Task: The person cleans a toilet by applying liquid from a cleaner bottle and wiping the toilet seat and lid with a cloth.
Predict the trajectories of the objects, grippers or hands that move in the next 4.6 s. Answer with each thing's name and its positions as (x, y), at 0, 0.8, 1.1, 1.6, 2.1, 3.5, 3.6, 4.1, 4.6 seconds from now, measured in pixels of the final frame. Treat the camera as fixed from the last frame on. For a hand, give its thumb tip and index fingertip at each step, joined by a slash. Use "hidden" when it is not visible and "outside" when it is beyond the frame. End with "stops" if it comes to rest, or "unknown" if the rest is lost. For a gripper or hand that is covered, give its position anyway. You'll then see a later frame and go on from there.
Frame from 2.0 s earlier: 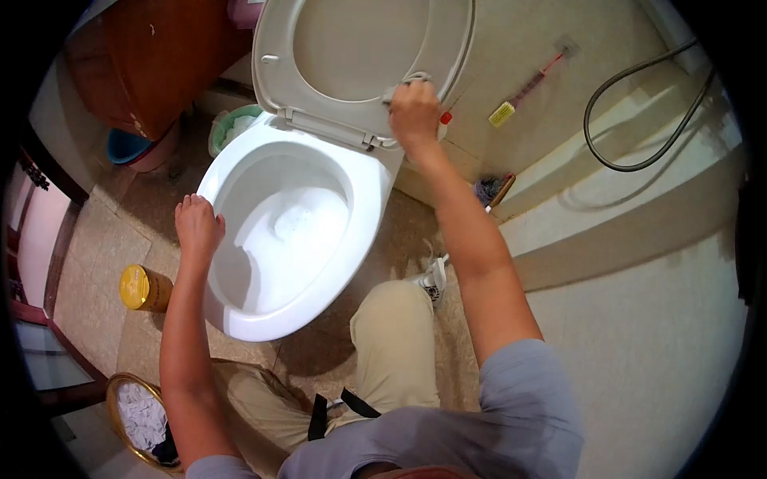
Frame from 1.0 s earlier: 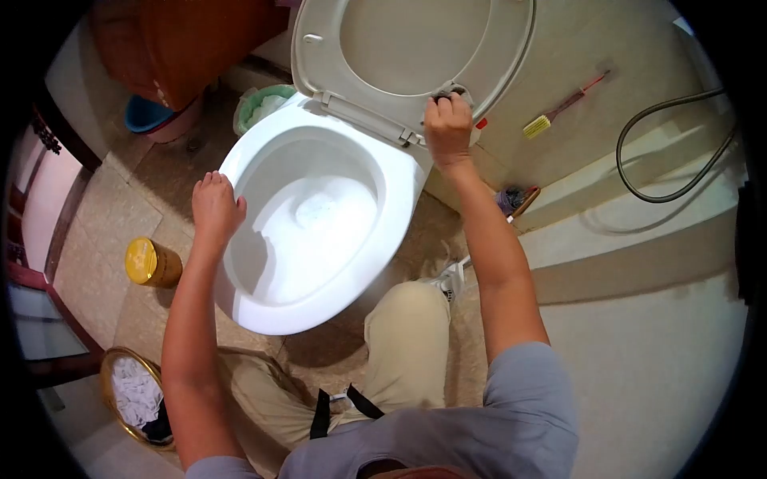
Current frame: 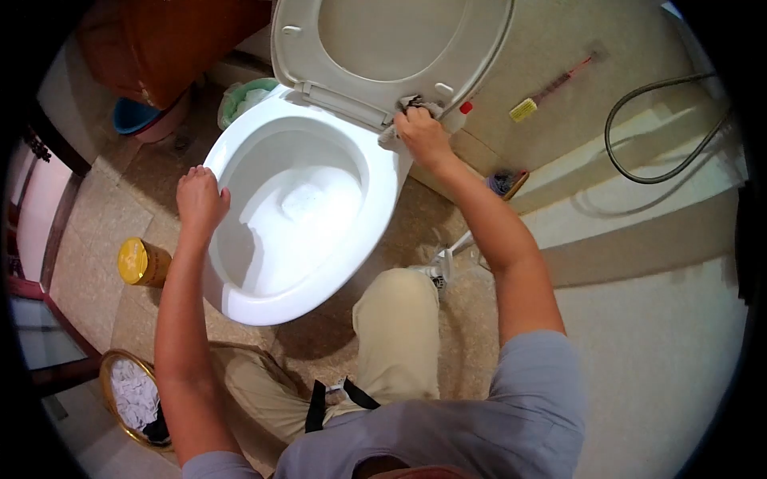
gray cleaning cloth: (412, 108) (353, 130) (308, 114) (373, 158) (381, 153) (387, 141) (389, 141) (365, 155) (389, 145)
right hand: (407, 128)/(407, 126) (357, 146)/(352, 128) (312, 127)/(302, 116) (386, 162)/(372, 147) (393, 147)/(399, 153) (356, 154)/(384, 139) (355, 151)/(385, 139) (361, 141)/(387, 141) (363, 161)/(386, 142)

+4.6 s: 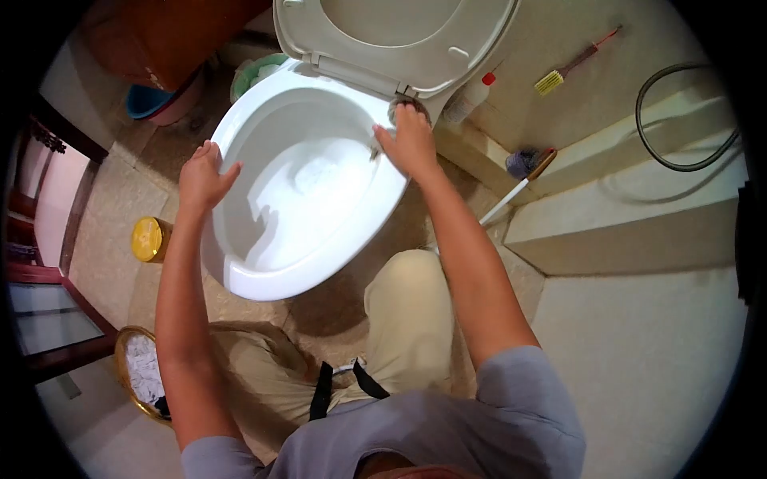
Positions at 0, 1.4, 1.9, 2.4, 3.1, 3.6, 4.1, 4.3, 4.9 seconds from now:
gray cleaning cloth: (404, 114) (405, 111) (400, 119) (397, 127) (398, 140) (404, 133) (416, 116) (420, 138) (406, 123)
right hand: (376, 131)/(400, 111) (373, 119)/(399, 109) (371, 144)/(401, 115) (390, 137)/(397, 110) (390, 151)/(406, 122) (390, 139)/(417, 116) (419, 102)/(443, 99) (401, 139)/(425, 130) (397, 136)/(408, 114)

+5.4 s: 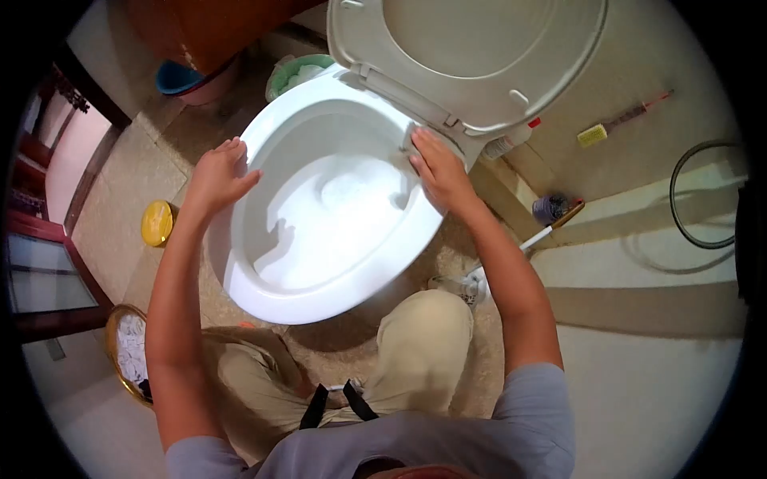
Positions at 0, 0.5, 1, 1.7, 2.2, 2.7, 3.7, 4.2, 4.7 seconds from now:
gray cleaning cloth: (417, 147) (315, 86) (344, 90) (357, 57) (364, 71) (362, 75) (356, 63) outside (341, 7)
right hand: (414, 161)/(415, 136) (299, 83)/(333, 65) (298, 105)/(339, 79) (355, 72)/(349, 60) (369, 93)/(362, 74) (368, 90)/(359, 74) (354, 75)/(345, 64) outside (346, 3)/(349, 3)

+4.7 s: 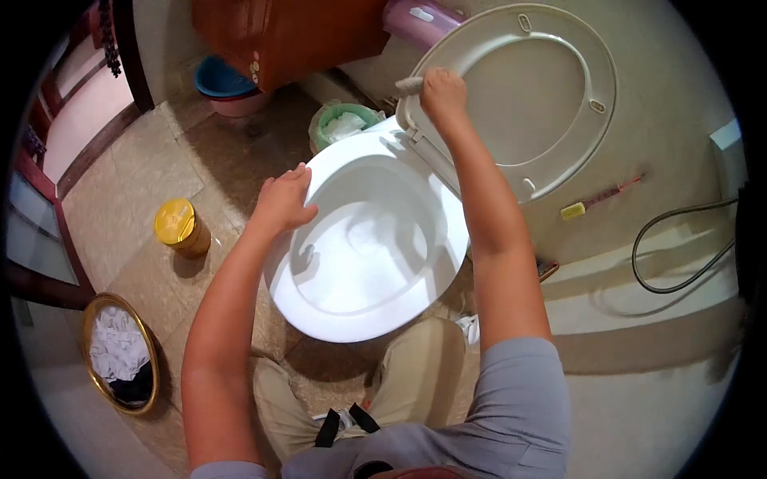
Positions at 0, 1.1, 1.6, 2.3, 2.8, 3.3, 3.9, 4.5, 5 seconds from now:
gray cleaning cloth: (422, 83) (420, 83) (421, 85) (418, 100) (433, 117) (504, 19) (513, 33) (539, 13) (477, 33)
right hand: (428, 81)/(428, 81) (416, 100)/(414, 78) (419, 100)/(418, 78) (411, 116)/(414, 98) (433, 130)/(431, 125) (502, 24)/(500, 22) (519, 47)/(517, 41) (536, 18)/(543, 10) (470, 47)/(470, 43)

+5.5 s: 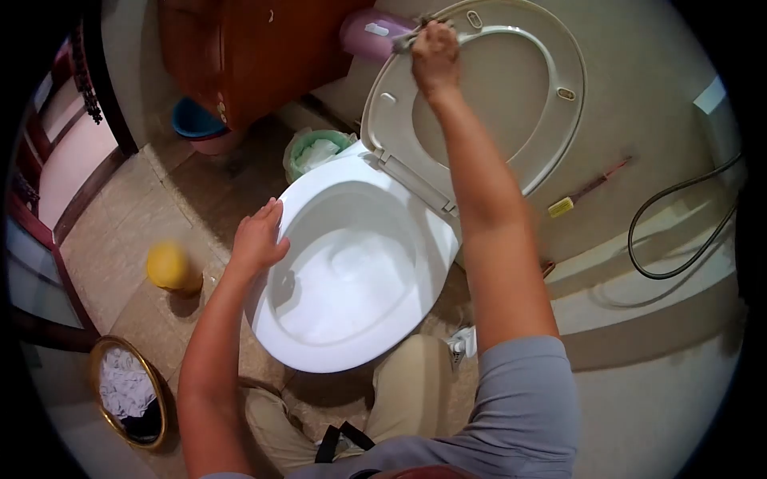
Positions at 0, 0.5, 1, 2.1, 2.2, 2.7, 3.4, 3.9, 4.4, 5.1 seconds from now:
gray cleaning cloth: (419, 32) (448, 16) (376, 90) (381, 90) (381, 91) (380, 166) (413, 82) (533, 52) (522, 35) (546, 89)
right hand: (421, 42)/(424, 28) (454, 32)/(455, 18) (373, 104)/(374, 95) (381, 101)/(385, 83) (380, 104)/(384, 90) (389, 174)/(391, 172) (422, 81)/(422, 80) (551, 68)/(546, 46) (528, 43)/(526, 28) (563, 89)/(559, 68)

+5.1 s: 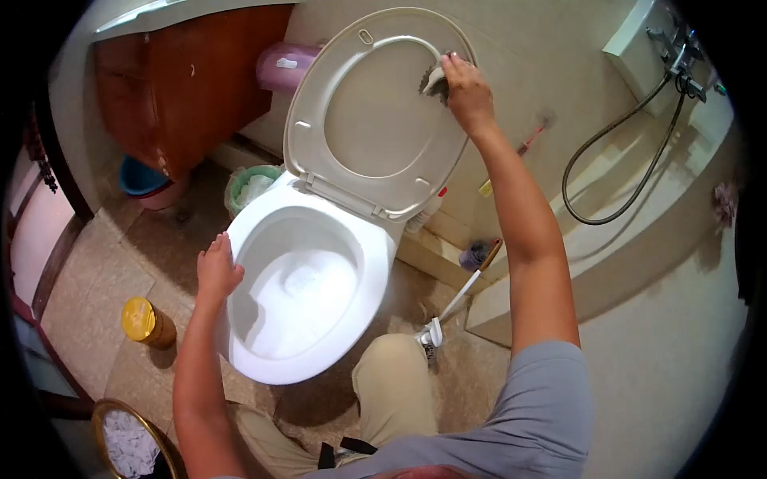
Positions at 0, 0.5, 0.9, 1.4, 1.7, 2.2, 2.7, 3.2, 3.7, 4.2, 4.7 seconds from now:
gray cleaning cloth: (436, 81) (356, 34) (411, 51) (385, 44) (428, 65) (435, 121) (406, 179) (375, 197) (282, 197) (371, 238) (370, 249)
left hand: (235, 268)/(222, 233) (235, 266)/(223, 233) (234, 268)/(222, 234) (236, 267)/(223, 233) (236, 267)/(224, 234) (234, 267)/(222, 233) (236, 264)/(225, 231) (235, 264)/(225, 231) (235, 265)/(225, 230) (237, 262)/(224, 230) (284, 184)/(290, 144)
right hand: (452, 77)/(445, 59) (360, 37)/(357, 32) (428, 49)/(419, 43) (392, 50)/(379, 36) (436, 63)/(436, 44) (439, 127)/(442, 106) (411, 181)/(414, 167) (379, 208)/(369, 195) (290, 201)/(280, 192) (386, 238)/(381, 226) (376, 256)/(370, 243)

